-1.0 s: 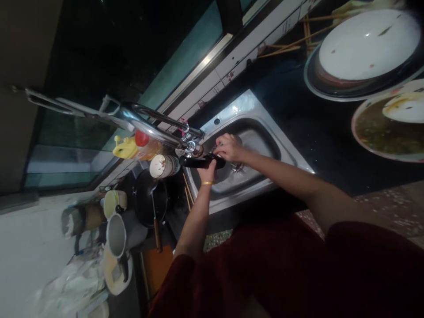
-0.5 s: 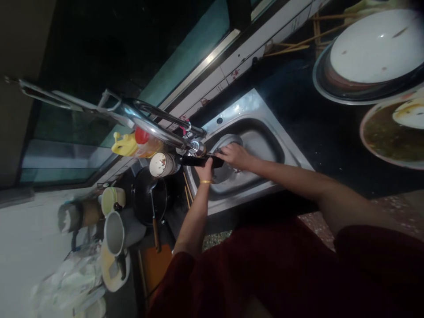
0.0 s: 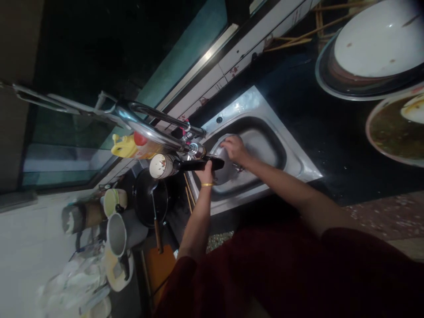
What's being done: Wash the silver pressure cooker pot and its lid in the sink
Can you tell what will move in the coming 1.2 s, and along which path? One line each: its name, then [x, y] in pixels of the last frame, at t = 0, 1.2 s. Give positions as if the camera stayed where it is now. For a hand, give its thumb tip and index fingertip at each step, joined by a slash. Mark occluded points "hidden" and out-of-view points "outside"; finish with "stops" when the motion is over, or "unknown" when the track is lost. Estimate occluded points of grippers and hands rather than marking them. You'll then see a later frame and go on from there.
left hand: [208, 158]/[201, 157] [210, 170]/[203, 164]

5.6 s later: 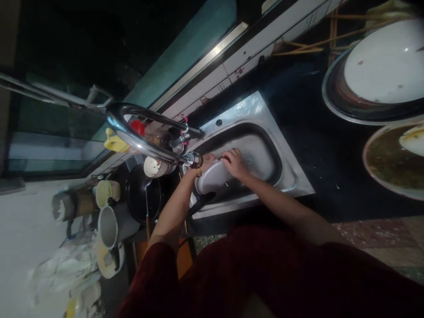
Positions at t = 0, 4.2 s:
left hand: [217, 157]/[216, 163] [208, 150]/[207, 156]

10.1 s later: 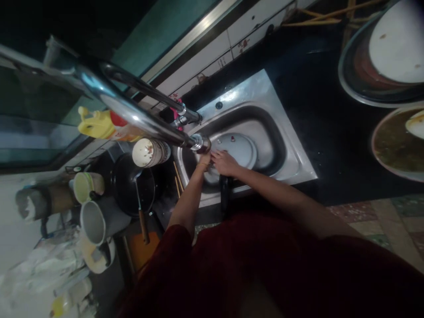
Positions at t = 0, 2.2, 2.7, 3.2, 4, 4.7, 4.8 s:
silver pressure cooker lid with black handle: [233, 155] [213, 157] [214, 156] [231, 156] [233, 160] [233, 161] [230, 158]
left hand: [209, 150]/[211, 151] [217, 174]/[221, 168] [221, 162]/[223, 156] [208, 151]/[209, 143] [213, 146]/[218, 145] [216, 146]/[221, 145] [211, 150]/[216, 149]
right hand: [213, 166]/[209, 159] [223, 138]/[220, 139] unknown

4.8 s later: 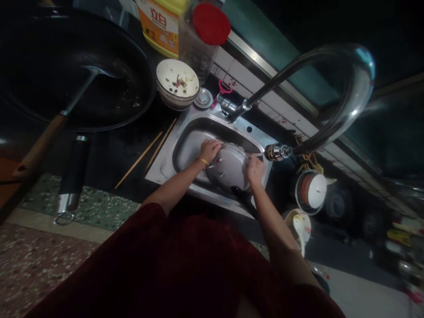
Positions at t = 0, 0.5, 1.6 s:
left hand: [220, 148]/[222, 151] [216, 148]/[217, 151] [206, 151]/[209, 152]

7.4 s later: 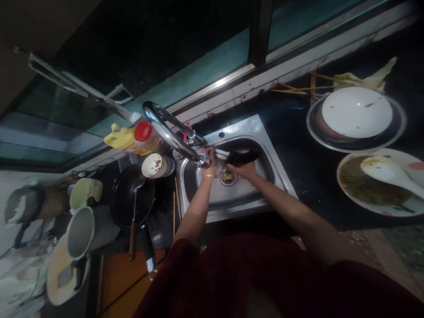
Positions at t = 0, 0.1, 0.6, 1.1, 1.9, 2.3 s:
silver pressure cooker lid with black handle: [229, 157] [230, 156] [234, 166] [226, 172] [233, 176] [233, 174]
left hand: [216, 151]/[217, 151] [218, 153]/[220, 154] [231, 163]/[231, 163] [219, 160]/[219, 163] [228, 164]/[227, 164] [224, 163]/[227, 164]

